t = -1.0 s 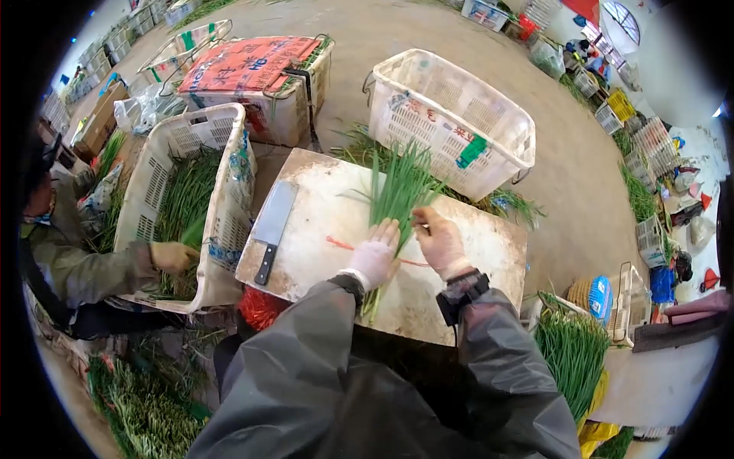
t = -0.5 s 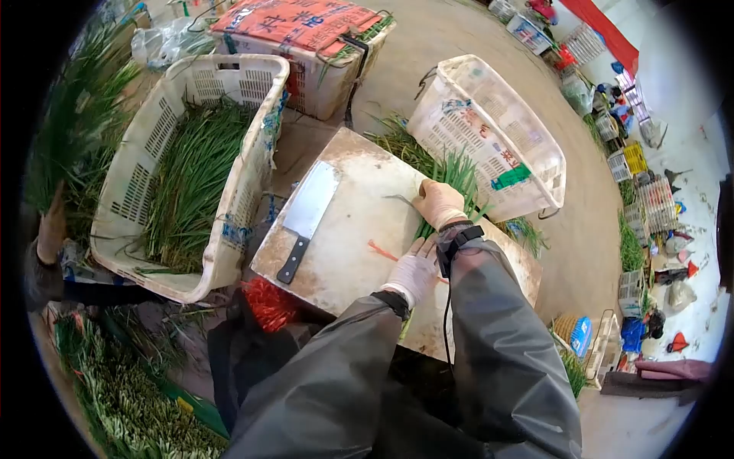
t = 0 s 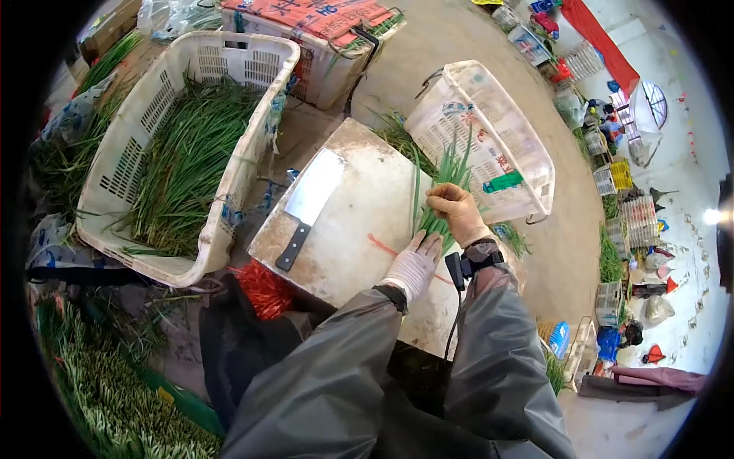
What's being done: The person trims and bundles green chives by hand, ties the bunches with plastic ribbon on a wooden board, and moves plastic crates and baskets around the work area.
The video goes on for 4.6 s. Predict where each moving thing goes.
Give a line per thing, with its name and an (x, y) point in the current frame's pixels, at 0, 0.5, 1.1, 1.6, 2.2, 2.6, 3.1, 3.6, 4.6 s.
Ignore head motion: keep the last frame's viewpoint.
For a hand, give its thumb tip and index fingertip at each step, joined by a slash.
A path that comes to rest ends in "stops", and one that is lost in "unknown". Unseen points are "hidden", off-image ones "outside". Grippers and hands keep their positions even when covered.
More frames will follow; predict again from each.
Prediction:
white crate full of green chives: (554, 369) (554, 369) (554, 369) (554, 369) (554, 369) (554, 369) (554, 369) (514, 445) (516, 433)
left hand: (430, 268)/(438, 244) (431, 270)/(439, 250) (428, 280)/(427, 269) (430, 283)/(431, 272) (431, 273)/(444, 249) (454, 322)/(482, 302) (514, 364)/(533, 354) (499, 435)/(503, 430) (483, 424)/(482, 419)
right hand: (431, 197)/(430, 195) (466, 222)/(463, 216) (401, 256)/(402, 244) (390, 228)/(399, 227) (534, 444)/(553, 434) outside outside outside outside

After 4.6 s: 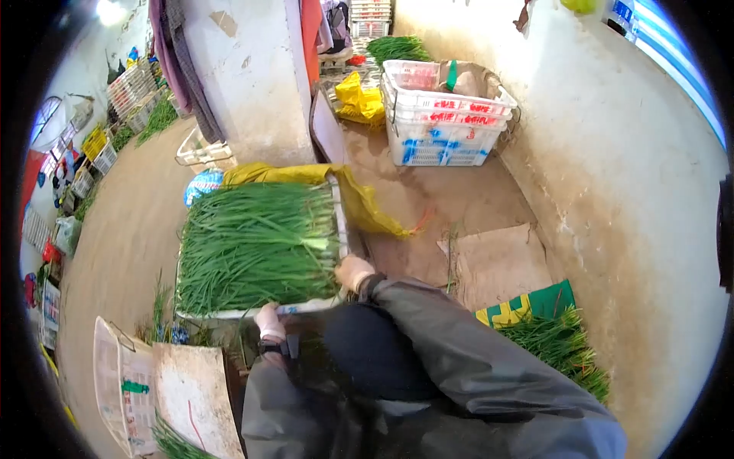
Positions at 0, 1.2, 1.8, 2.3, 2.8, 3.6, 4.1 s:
white crate full of green chives: (264, 247) (254, 274) (256, 279) (254, 270) (253, 274) (243, 285) (261, 281)
stack of white plastic baskets with red and blue lettering: (445, 112) (442, 102) (438, 109) (441, 127) (447, 129) (431, 134) (431, 134)
small steel flask: hidden hidden hidden (483, 116) (483, 116) (498, 166) (487, 163)
left hand: (273, 301)/(272, 302) (262, 312)/(251, 309) (258, 317)/(248, 318) (256, 307)/(249, 310) (262, 298)/(256, 302) (260, 303)/(256, 308) (259, 320)/(254, 320)
right hand: (337, 268)/(347, 269) (407, 105)/(410, 90) (440, 121)/(436, 119) (460, 159)/(458, 157) (461, 159)/(457, 158) (507, 163)/(509, 155) (496, 156)/(496, 147)

